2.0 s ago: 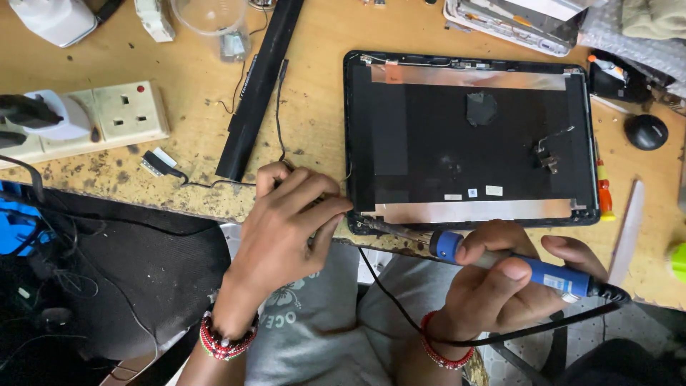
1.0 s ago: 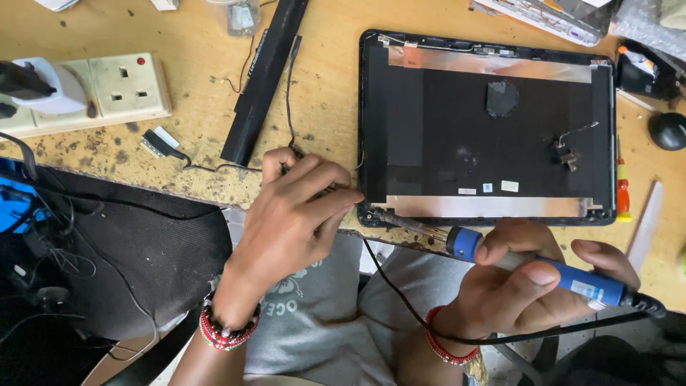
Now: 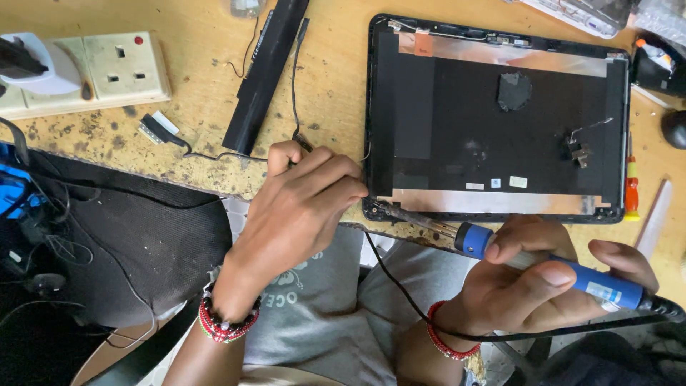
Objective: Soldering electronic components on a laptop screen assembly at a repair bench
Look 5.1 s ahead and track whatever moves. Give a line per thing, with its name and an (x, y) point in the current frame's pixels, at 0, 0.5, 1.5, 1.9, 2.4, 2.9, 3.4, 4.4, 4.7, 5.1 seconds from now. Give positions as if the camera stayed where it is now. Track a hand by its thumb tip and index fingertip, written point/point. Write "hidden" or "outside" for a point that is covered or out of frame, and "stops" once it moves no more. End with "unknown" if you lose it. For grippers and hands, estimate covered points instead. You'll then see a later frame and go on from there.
blue soldering iron: (520, 255) (518, 255) (520, 255) (516, 254) (517, 253) (516, 254) (517, 254) (537, 251) (516, 232) (516, 231)
right hand: (566, 262)/(596, 236) (567, 267)/(593, 242) (569, 269)/(590, 247) (566, 270)/(589, 247) (563, 269)/(586, 246) (566, 269)/(587, 247) (566, 270)/(584, 249) (545, 263)/(568, 251) (533, 247)/(551, 227) (534, 243)/(549, 223)

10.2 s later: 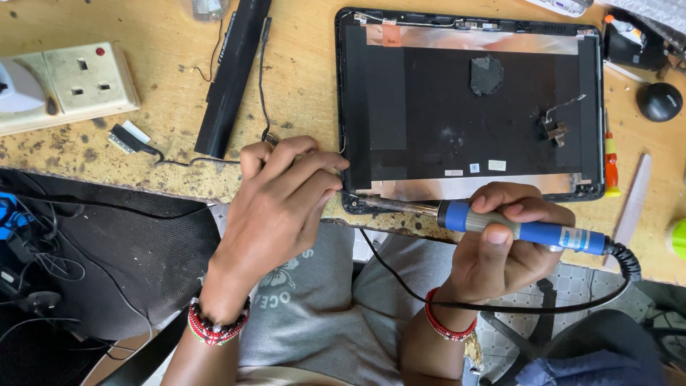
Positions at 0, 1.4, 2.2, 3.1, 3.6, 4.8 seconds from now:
black tweezers: hidden (342, 248) (342, 249) (349, 231) hidden (345, 223)
left hand: (334, 184)/(333, 192) (356, 246)/(349, 211) (354, 241)/(350, 229) (352, 236)/(351, 232) (349, 234)/(348, 237) (346, 229)/(340, 241)

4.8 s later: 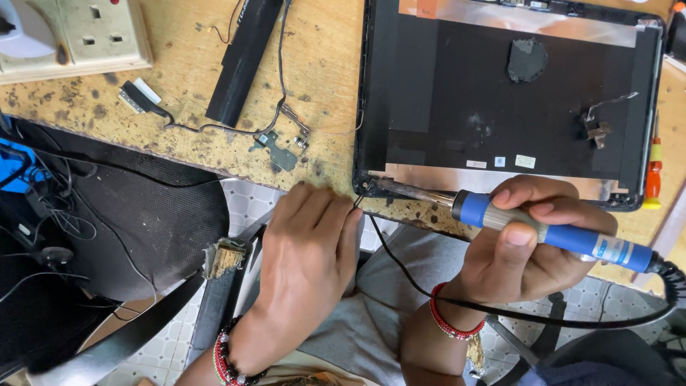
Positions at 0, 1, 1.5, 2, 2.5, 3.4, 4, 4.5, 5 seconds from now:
left hand: (358, 209)/(349, 222) (348, 202)/(348, 198) (351, 204)/(350, 198) (351, 204)/(350, 200) (342, 211)/(352, 185) (344, 209)/(352, 184) (346, 208)/(353, 183) (340, 215)/(353, 182) (350, 205)/(355, 177)
right hand: (519, 224)/(547, 214) (514, 218)/(543, 211) (515, 215)/(547, 206) (516, 209)/(547, 200) (518, 207)/(545, 196) (524, 216)/(554, 209) (520, 212)/(549, 204) stops

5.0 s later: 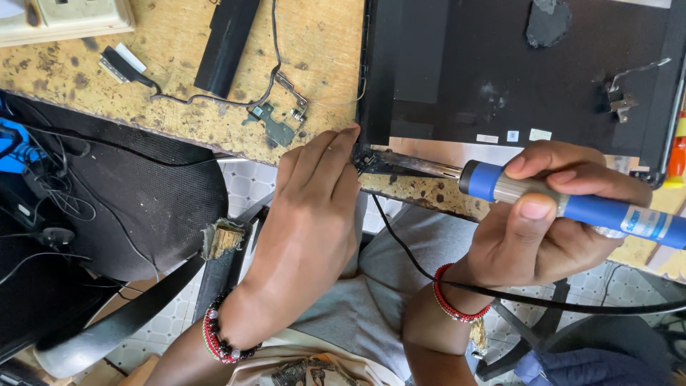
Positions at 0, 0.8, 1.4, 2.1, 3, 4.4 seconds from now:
left hand: (351, 185)/(357, 155) (345, 192)/(355, 162) (347, 189)/(353, 165) (351, 183)/(358, 172) (346, 201)/(358, 154) (349, 192)/(359, 145)
right hand: (537, 191)/(567, 185) (533, 205)/(557, 197) (534, 204)/(565, 196) (535, 201)/(563, 194) (534, 198)/(565, 189) (538, 192)/(567, 181)

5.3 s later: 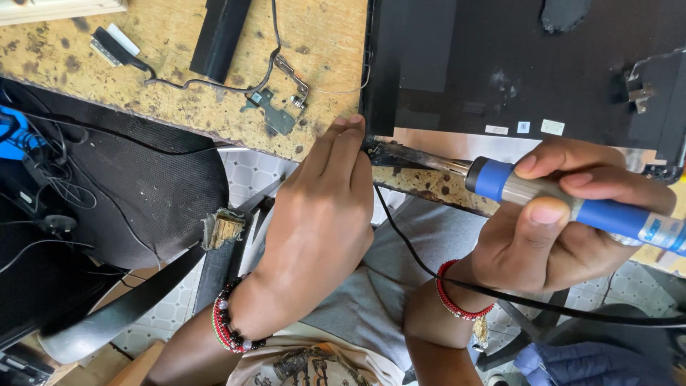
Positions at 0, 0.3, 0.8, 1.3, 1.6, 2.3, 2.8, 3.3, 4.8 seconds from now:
blue soldering iron: (538, 193) (544, 188) (543, 186) (549, 186) (610, 211) (610, 202) (571, 216) (548, 215) (545, 211)
black tweezers: hidden hidden hidden hidden (365, 157) (360, 188) (366, 145) stops
left hand: (347, 183)/(360, 131) (353, 176)/(364, 126) (345, 176)/(362, 129) (349, 157)/(360, 153) (354, 164)/(357, 153) (367, 180)/(367, 194) (353, 154)/(372, 144) (348, 149)/(364, 147) (345, 149)/(359, 153)
right hand: (550, 197)/(581, 185) (557, 189)/(589, 180) (556, 190)/(587, 178) (566, 191)/(596, 178) (640, 225)/(659, 213) (615, 223)/(656, 203) (591, 238)/(627, 219) (564, 237)/(599, 220) (557, 234)/(598, 213)

